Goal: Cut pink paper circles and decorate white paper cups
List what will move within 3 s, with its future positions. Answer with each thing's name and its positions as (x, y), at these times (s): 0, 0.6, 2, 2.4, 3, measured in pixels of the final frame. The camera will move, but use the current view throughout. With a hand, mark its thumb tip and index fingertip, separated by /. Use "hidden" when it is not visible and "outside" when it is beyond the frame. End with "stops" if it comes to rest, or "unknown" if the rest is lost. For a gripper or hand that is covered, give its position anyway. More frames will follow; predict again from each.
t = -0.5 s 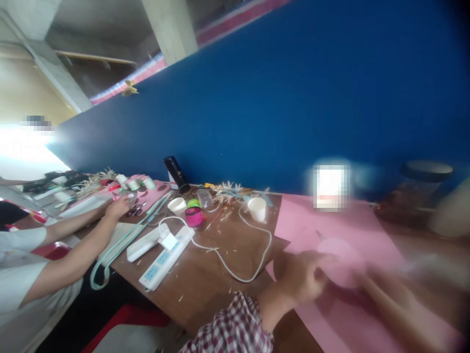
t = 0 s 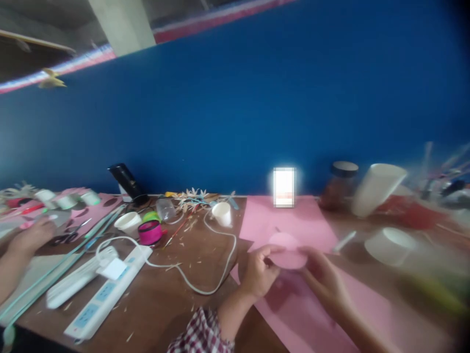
pink paper circle: (287, 252) (294, 251) (292, 267) (293, 266) (295, 265)
right hand: (301, 267)/(298, 253) (305, 263)/(304, 255) (305, 263)/(303, 245) stops

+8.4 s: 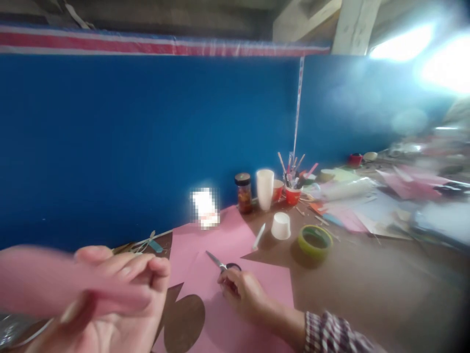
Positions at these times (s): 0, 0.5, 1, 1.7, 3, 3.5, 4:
pink paper circle: hidden hidden (122, 260) (219, 273) (202, 271) (208, 274) (214, 276)
right hand: (226, 286)/(220, 284) (225, 286)/(221, 284) (225, 288)/(220, 286) (226, 275)/(227, 262) (258, 259)/(255, 263) (231, 278)/(237, 283) (222, 270)/(227, 270)

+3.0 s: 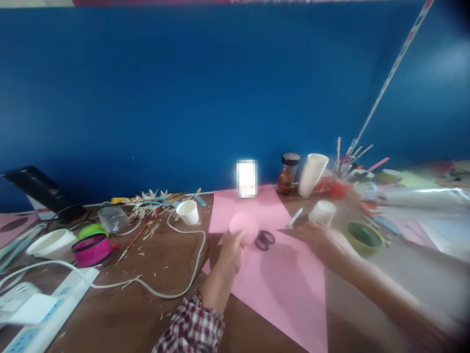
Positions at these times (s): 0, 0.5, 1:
pink paper circle: (243, 227) (249, 230) (255, 233)
right hand: (296, 233)/(291, 236) (266, 241)/(271, 246) (266, 230)/(267, 232)

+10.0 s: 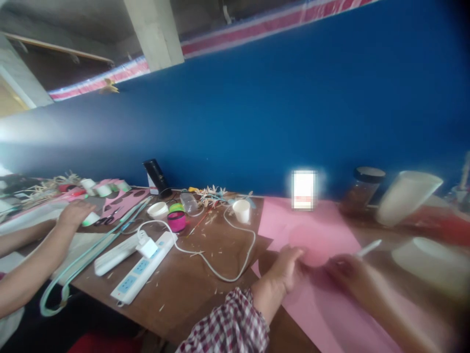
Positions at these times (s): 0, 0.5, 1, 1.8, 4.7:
pink paper circle: (311, 244) (315, 247) (316, 249) (318, 253) (316, 253)
left hand: (308, 248)/(307, 245) (308, 251)/(307, 248) (311, 253)/(311, 250) (314, 256)/(316, 255) (319, 256)/(317, 251)
right hand: (328, 262)/(333, 265) (337, 261)/(332, 255) (326, 267)/(334, 280) (329, 265)/(328, 260) (336, 252)/(330, 256)

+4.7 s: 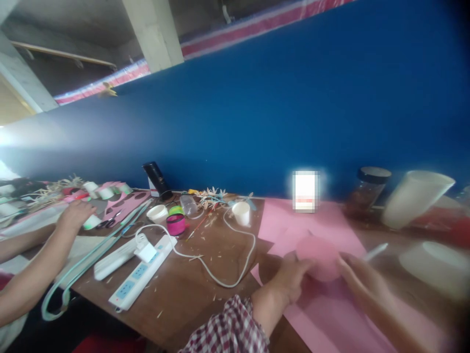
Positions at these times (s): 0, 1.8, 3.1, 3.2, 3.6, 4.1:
pink paper circle: (319, 258) (311, 278) stops
thin white tape roll with blue core: hidden hidden (223, 195) (222, 192) (206, 167) (174, 139)
right hand: (340, 258)/(333, 261) (332, 269)/(327, 257) (327, 268)/(323, 256) (328, 269)/(323, 257) (331, 270)/(325, 257) (333, 271)/(325, 259)

